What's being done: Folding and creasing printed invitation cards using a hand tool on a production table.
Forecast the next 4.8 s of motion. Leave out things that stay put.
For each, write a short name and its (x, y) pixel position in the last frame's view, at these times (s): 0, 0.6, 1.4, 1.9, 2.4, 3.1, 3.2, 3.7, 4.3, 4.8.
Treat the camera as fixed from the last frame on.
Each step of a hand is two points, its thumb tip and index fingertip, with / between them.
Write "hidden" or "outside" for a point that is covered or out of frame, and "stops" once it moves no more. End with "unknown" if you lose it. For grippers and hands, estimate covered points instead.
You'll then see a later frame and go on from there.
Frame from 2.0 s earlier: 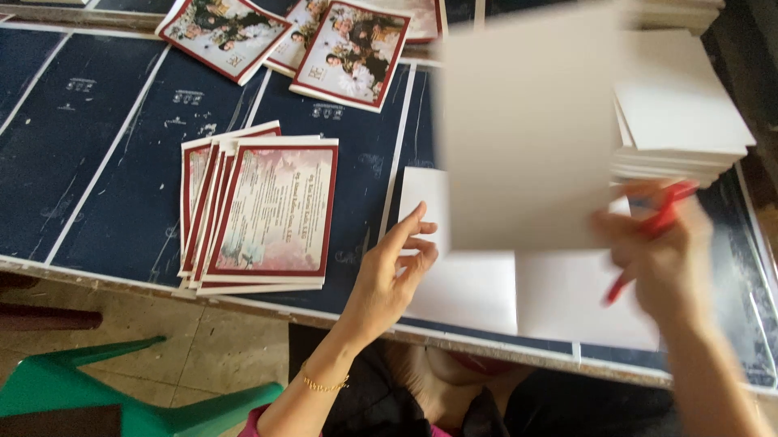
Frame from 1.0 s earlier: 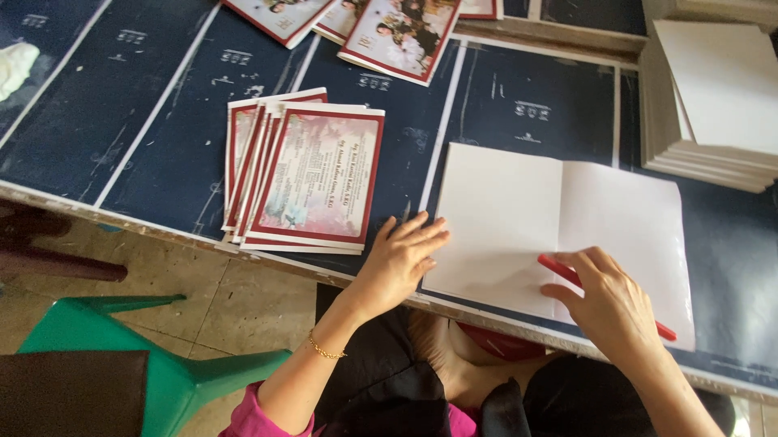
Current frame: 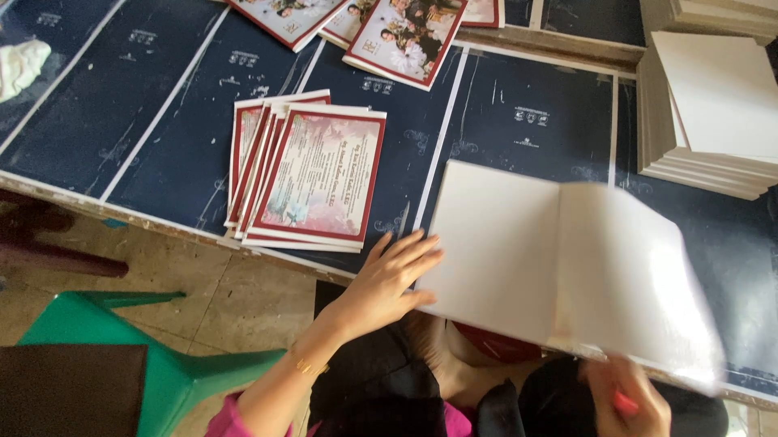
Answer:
red creasing tool: (624, 403) (582, 297) (538, 275) (574, 163) (597, 257) (570, 315) (571, 315) (622, 257) (640, 273) (600, 312)
red-bordered invitation card: (559, 267) (512, 215) (513, 212) (518, 217) (516, 220) (514, 214) (521, 206) (328, 174) stops
red-bordered invitation card: (406, 34) (406, 34) (406, 34) (406, 34) (406, 34) (406, 34) (406, 34) (406, 34) outside (516, 274)
left hand: (433, 297)/(445, 255) (458, 265)/(461, 208) (463, 274)/(465, 234) (463, 273)/(465, 233) (461, 274)/(465, 232) (473, 231)/(456, 188) (471, 231)/(461, 195) (292, 141)/(277, 111) (430, 18)/(435, 3) (450, 321)/(450, 327)
right hand: (600, 382)/(588, 374) (525, 283)/(532, 247) (489, 251)/(488, 249) (544, 145)/(544, 148) (555, 230)/(561, 238) (528, 297)/(530, 298) (530, 298)/(528, 296) (609, 245)/(613, 242) (617, 248)/(618, 240) (540, 286)/(566, 258)

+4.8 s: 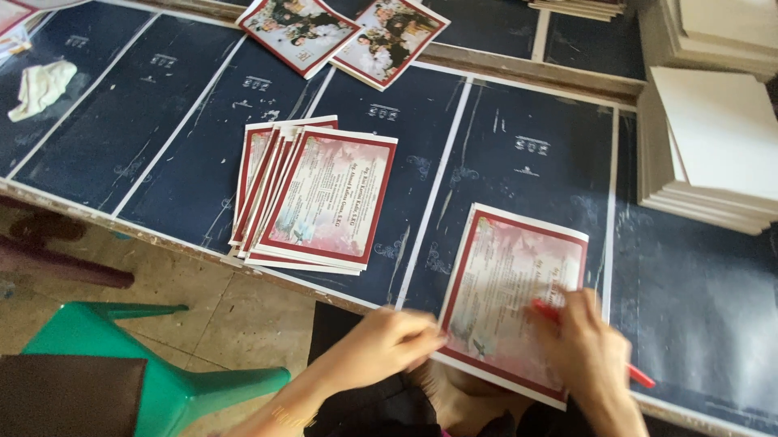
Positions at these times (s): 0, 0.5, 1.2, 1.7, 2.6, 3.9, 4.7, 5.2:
red creasing tool: (593, 344) (500, 383) (545, 368) (753, 353) outside (611, 340) (620, 350) (564, 306)
red-bordered invitation card: (511, 301) (509, 302) (542, 295) (546, 270) (561, 273) (556, 278) (564, 261) (497, 252)
white insert board: (717, 127) (717, 127) (717, 127) (717, 127) (743, 104) (495, 263) (500, 255) hidden
left hand: (441, 347)/(441, 353) (441, 336)/(439, 339) (478, 334)/(481, 325) (413, 290)/(415, 270) (434, 269)/(430, 275) (447, 308)/(450, 253) (455, 294)/(458, 251) (439, 299)/(452, 244)
right hand: (534, 315)/(560, 287) (442, 372)/(454, 360) (483, 362)/(535, 371) (710, 335)/(724, 350) outside (548, 323)/(553, 297) (582, 314)/(573, 281) (513, 310)/(534, 264)

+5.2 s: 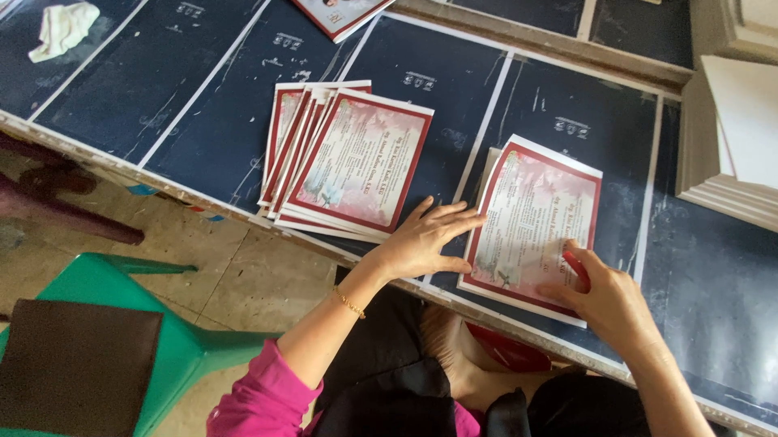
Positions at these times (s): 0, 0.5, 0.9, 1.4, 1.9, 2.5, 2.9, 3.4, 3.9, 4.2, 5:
red creasing tool: (596, 288) (611, 300) (598, 308) (523, 175) (593, 241) (561, 323) (639, 253) (641, 261) (612, 290) (546, 358) (708, 368)
red-bordered invitation card: (532, 229) (535, 231) (535, 231) (535, 234) (528, 240) (537, 226) (361, 163) (375, 163) stops
red-bordered invitation card: hidden hidden hidden (427, 26) (427, 26) (427, 26) (427, 26) (439, 15) (570, 267) (559, 283) (578, 282)
left hand: (469, 272)/(486, 219) (477, 288)/(485, 223) (475, 288)/(484, 225) (479, 288)/(485, 228) (472, 271)/(479, 233) (498, 231)/(487, 204) (326, 140)/(313, 108) (393, 51)/(382, 24) (558, 312)/(567, 296) (440, 291)/(449, 286) (474, 295)/(484, 264)
right hand: (543, 288)/(567, 245) (541, 287)/(562, 250) (546, 296)/(551, 279) (498, 148)/(490, 152) (556, 216)/(565, 232) (520, 302)/(521, 304) (628, 244)/(630, 243) (614, 253)/(636, 236) (595, 283)/(594, 267) (487, 355)/(496, 323) (691, 341)/(687, 351)

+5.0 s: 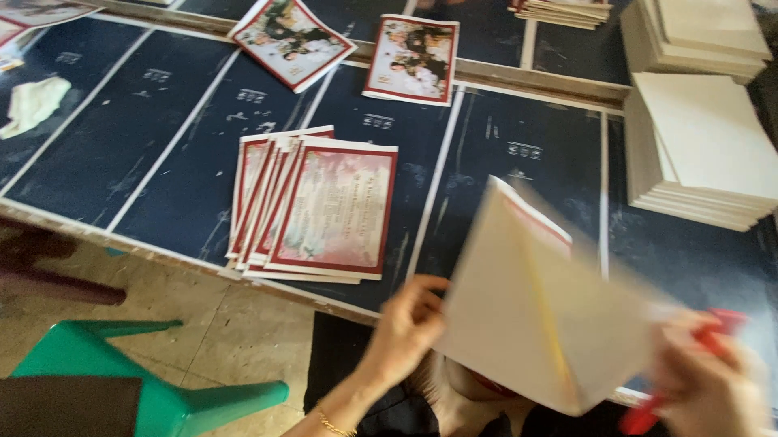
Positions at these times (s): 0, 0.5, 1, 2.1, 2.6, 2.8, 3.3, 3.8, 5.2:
red creasing tool: (683, 370) outside hidden (605, 327) (604, 355) outside (589, 342) (586, 343) (581, 255)
red-bordered invitation card: (547, 297) (556, 275) (553, 267) (547, 273) (545, 273) (543, 313) (508, 253) (509, 256) (508, 265)
white insert board: (708, 131) (714, 131) hidden (485, 261) (484, 265) (476, 296) hidden hidden hidden
left hand: (441, 324)/(448, 292) (427, 292)/(433, 269) (433, 268)/(435, 239) (438, 288)/(446, 247) (440, 314)/(442, 254) (429, 339)/(438, 276) (444, 263)/(454, 239) (457, 313)/(465, 261) (456, 317)/(461, 263)
right hand: (662, 344)/(662, 355) (739, 186)/outside unknown

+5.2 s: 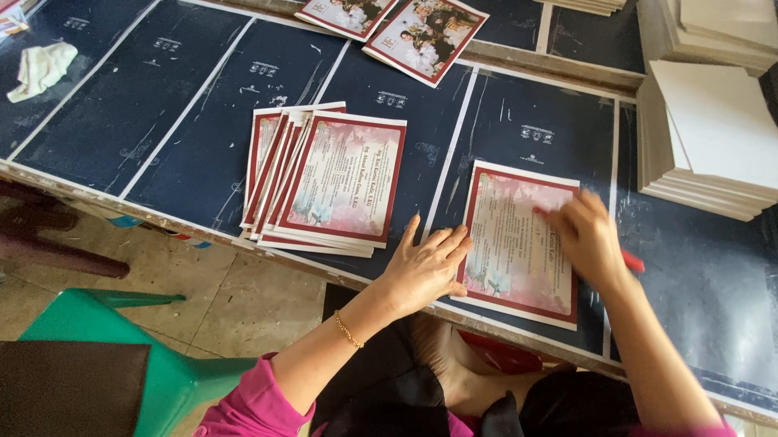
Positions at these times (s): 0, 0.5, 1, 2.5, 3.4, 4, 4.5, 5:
red creasing tool: (588, 238) (573, 333) (565, 313) (454, 97) (541, 321) (692, 339) outside outside
red-bordered invitation card: (518, 244) (517, 239) (516, 242) (326, 177) stops
red-bordered invitation card: hidden hidden (441, 40) (433, 35) (530, 218) (550, 251) (579, 260) (568, 258)
white insert board: (721, 121) (721, 121) (721, 121) (721, 121) (721, 121) (721, 121) (717, 123) (753, 90)
left hand: (464, 293)/(470, 241) (466, 287)/(471, 240) (465, 288)/(470, 244) (332, 179)/(327, 145) (482, 272)/(481, 242) (451, 278)/(458, 244) (444, 275)/(459, 236) (441, 267)/(454, 258)
right hand: (545, 216)/(559, 229) (533, 309)/(535, 304) (518, 284)/(518, 265) (420, 89)/(439, 82) (495, 309)/(492, 281) (660, 314)/(653, 308) (763, 180)/outside outside

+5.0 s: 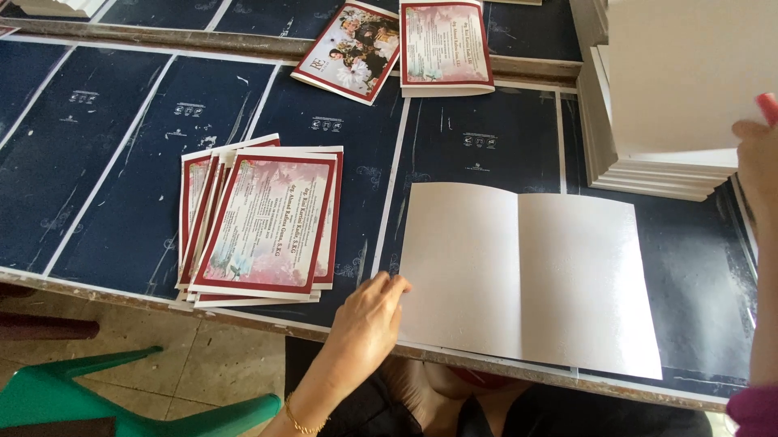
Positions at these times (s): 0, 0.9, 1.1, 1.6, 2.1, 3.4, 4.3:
red creasing tool: (770, 115) (581, 341) (583, 340) (579, 338) (536, 404) (557, 331) (430, 213)
red-bordered invitation card: (520, 277) (541, 275) (530, 277) (521, 277) (518, 285) (473, 250) (473, 249)
white insert board: (690, 67) (465, 253) (466, 259) (468, 259) (458, 269) hidden hidden
left hand: (393, 303)/(405, 291) (401, 298)/(401, 256) (403, 299)/(402, 252) (415, 323)/(414, 265) (408, 336)/(409, 274) (422, 311)/(421, 252) (424, 308)/(425, 261)
right hand: (725, 130)/(746, 132) (516, 333)/(529, 319) (517, 334)/(530, 320) (518, 330)/(517, 295) (512, 386)/(512, 382) (495, 326)/(488, 286) (396, 189)/(397, 189)

